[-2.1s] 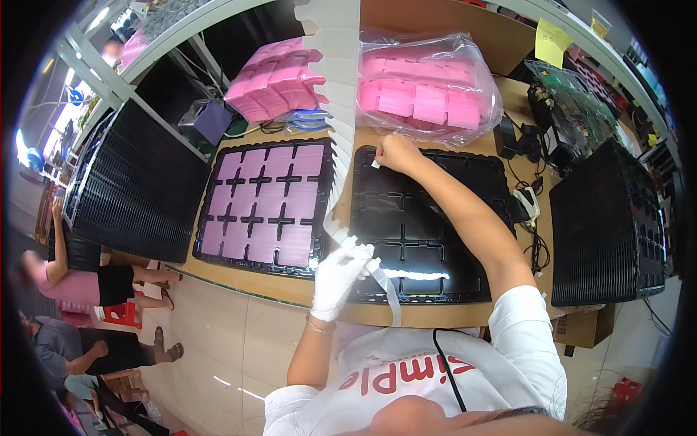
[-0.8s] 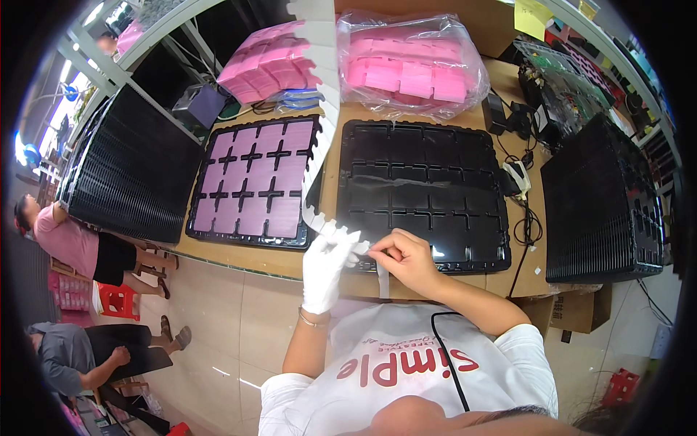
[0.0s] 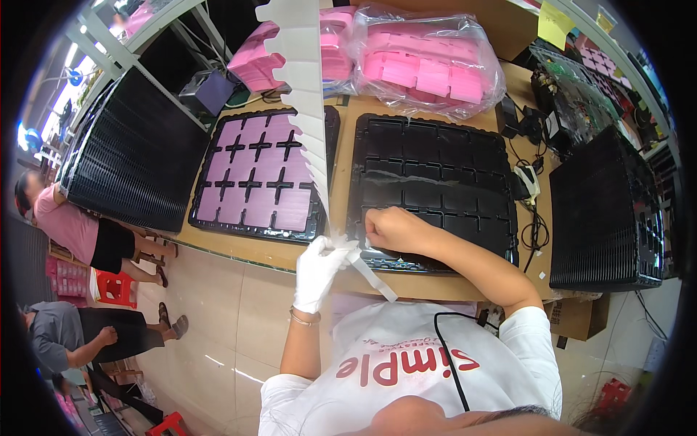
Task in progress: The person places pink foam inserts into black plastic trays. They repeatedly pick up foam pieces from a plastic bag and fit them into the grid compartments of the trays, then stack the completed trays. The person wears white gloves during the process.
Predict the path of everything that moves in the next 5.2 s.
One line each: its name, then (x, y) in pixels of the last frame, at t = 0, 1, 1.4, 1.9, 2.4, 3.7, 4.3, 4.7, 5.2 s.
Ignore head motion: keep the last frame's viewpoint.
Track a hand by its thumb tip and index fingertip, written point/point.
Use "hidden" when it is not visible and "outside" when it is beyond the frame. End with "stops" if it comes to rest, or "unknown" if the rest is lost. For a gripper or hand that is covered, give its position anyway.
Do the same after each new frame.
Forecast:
white adhesive tab strip: (311, 131) (345, 110) (426, 78) (403, 44) (393, 39) (454, 101) (458, 113) (476, 121) (287, 186)
small white adhesive tab: hidden hidden (436, 221) (480, 150) (479, 150) hidden hidden hidden hidden
small white adhesive tab: hidden hidden hidden hidden hidden (468, 260) (492, 247) (490, 253) (510, 335)
left hand: (348, 246)/(345, 248) (380, 234)/(377, 230) (391, 218)/(389, 213) (394, 220)/(393, 219) (395, 222)/(393, 220) (425, 239)/(417, 238) (424, 238)/(414, 240) (425, 240)/(416, 237) (399, 320)/(396, 315)
right hand: (370, 238)/(374, 230) (394, 251)/(395, 245) (448, 215)/(451, 210) (482, 148)/(487, 147) (481, 147)/(488, 148) (473, 263)/(474, 260) (494, 245)/(500, 245) (492, 255)/(497, 254) (516, 332)/(516, 334)

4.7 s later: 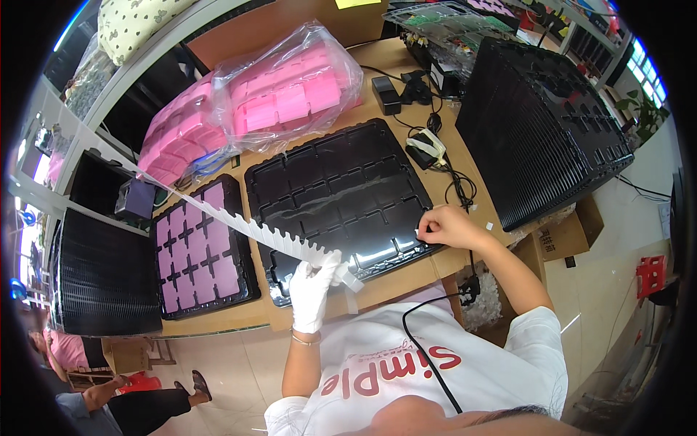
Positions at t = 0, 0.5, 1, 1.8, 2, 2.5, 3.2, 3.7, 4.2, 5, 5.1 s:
white adhesive tab strip: (185, 198) (182, 271) (181, 158) (168, 199) stops
pink foam insert sheet: hidden hidden hidden (264, 85) (274, 97) (308, 153) (334, 206) stops
small white adhesive tab: (418, 233) (502, 289) hidden hidden hidden hidden hidden hidden hidden hidden hidden
left hand: (336, 257)/(330, 257) (364, 332)/(360, 329) (363, 312)/(364, 307) (247, 188)/(254, 178) (235, 149)/(273, 142) (257, 195)/(259, 204) (284, 272)/(267, 263) (288, 156)/(287, 149) (288, 192)/(285, 182) (292, 303)/(288, 298) (293, 295)/(285, 294)
right hand: (420, 235)/(427, 231) (506, 284)/(507, 285) (347, 128)/(350, 122) (287, 54)/(292, 51) (337, 79)/(336, 77) (381, 149)/(379, 144) (418, 222)/(418, 214) (368, 134)/(364, 122) (371, 158)/(365, 148) (430, 253)/(421, 237) (430, 246)/(424, 235)

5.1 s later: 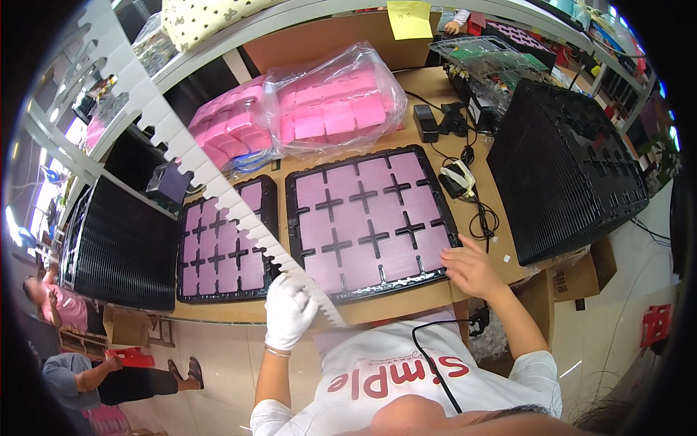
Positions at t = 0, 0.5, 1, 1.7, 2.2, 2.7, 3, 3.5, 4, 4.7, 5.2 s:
white adhesive tab strip: (209, 174) (209, 174) (209, 174) (209, 174) (209, 174) (267, 188) (234, 194) (242, 183) (223, 177) (242, 170) (236, 168)
black plastic tray: (370, 219) (370, 219) (310, 217) (225, 243) stops
pink foam insert sheet: (370, 219) (370, 219) (312, 216) (223, 243) stops
small white adhesive tab: hidden hidden hidden hidden hidden hidden hidden (335, 283) (312, 197) (311, 191) (313, 179)
left hand: (314, 299)/(306, 297) (305, 269)/(294, 261) (240, 256)/(232, 248) (290, 290)/(276, 255) (295, 300)/(298, 276) (236, 276)/(272, 252) (306, 274)/(315, 269) (318, 268)/(317, 267) (313, 263)/(311, 259) stops
right hand: (450, 270)/(445, 259) (452, 247)/(459, 216) (472, 248)/(477, 214) (447, 256)/(451, 217) (403, 266)/(395, 253) (338, 315)/(334, 315) (341, 290)/(339, 289) (344, 290)/(345, 284) (315, 194)/(315, 192) (312, 186)/(315, 183) (312, 173)/(312, 176)

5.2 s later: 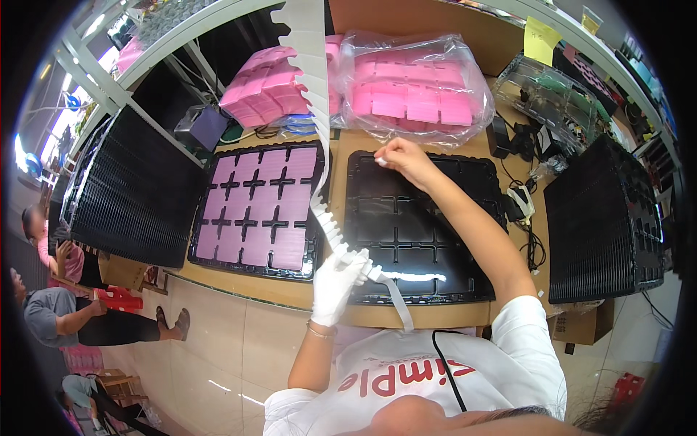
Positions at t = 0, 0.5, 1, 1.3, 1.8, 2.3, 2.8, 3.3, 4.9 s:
white adhesive tab strip: (322, 131) (307, 159) (293, 171) (323, 168) (312, 174) (323, 175) (358, 121) (319, 99) (351, 110)
small white adhesive tab: hidden hidden hidden hidden hidden (385, 287) (478, 179) stops
left hand: (363, 256)/(360, 250) (363, 266)/(360, 262) (344, 287)/(334, 277) (349, 287)/(339, 275) (348, 286)/(338, 273) (371, 268)/(371, 268) (382, 256)/(379, 253) (387, 260)/(384, 258) (387, 261)/(382, 262)
right hand: (382, 155)/(380, 158) (381, 286)/(383, 283) (365, 272)/(368, 268) (368, 274)/(371, 267) (375, 285)/(376, 280) (393, 288)/(394, 283) (483, 179)/(483, 179) (475, 171)/(480, 170) (476, 169)/(478, 170)

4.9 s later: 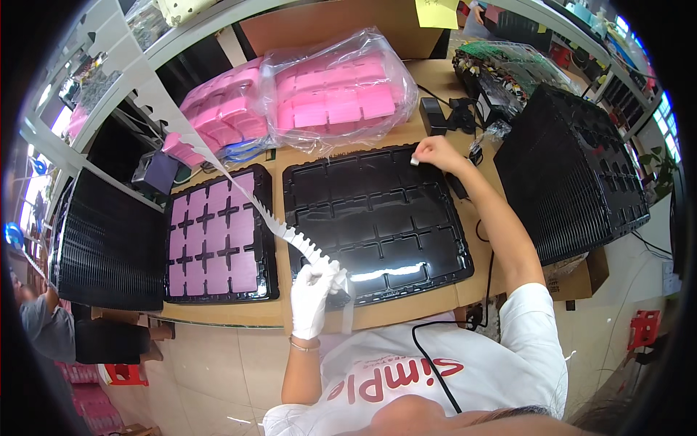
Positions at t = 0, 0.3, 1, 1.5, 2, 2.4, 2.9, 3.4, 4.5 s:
white adhesive tab strip: (205, 150) (218, 171) (256, 192) (315, 163) (286, 183) (257, 183) (214, 138) stops
pink foam insert sheet: hidden hidden hidden hidden hidden hidden hidden (332, 99) (349, 136)
small white adhesive tab: hidden hidden (444, 259) (446, 258) (444, 264) (505, 311) hidden hidden hidden
left hand: (333, 266)/(330, 268) (350, 268)/(347, 269) (361, 273)/(359, 279) (366, 272)/(362, 278) (367, 273)/(363, 277) (370, 324)/(365, 312) (302, 228)/(296, 230) (365, 163)/(356, 145) (286, 158)/(285, 168)
right hand: (414, 155)/(417, 156) (402, 227)/(394, 231) (444, 260)/(447, 258) (446, 255)/(454, 253) (448, 266)/(452, 262) (507, 308)/(508, 304) (434, 208)/(437, 206) (368, 104)/(370, 100) (420, 145)/(412, 144)

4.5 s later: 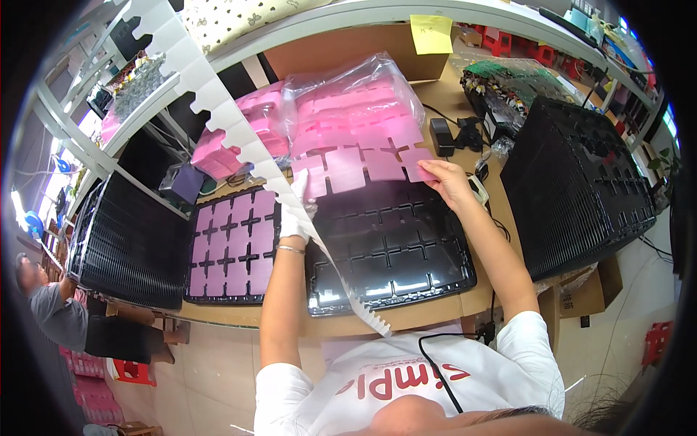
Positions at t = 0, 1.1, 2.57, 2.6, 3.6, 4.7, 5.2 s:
white adhesive tab strip: (256, 155) (256, 155) (256, 155) (256, 155) (256, 155) (256, 155) (282, 196)
black plastic tray: (387, 242) (387, 242) (387, 242) (387, 242) (258, 240) (234, 246) (234, 246)
pink foam insert sheet: (359, 156) (382, 234) (382, 234) (382, 234) (255, 240) (231, 246) (231, 246)
left hand: (302, 176)/(302, 185) (315, 236)/(305, 225) (333, 310)/(335, 295) (331, 311)/(332, 297) (198, 279)/(194, 273) (288, 275)/(269, 246) (333, 295)/(340, 288)
right hand: (426, 163)/(419, 163) (454, 230)/(456, 218) (457, 293)/(448, 276) (459, 294)/(452, 277) (485, 275)/(489, 243) (447, 277)/(442, 250) (370, 315)/(364, 300)

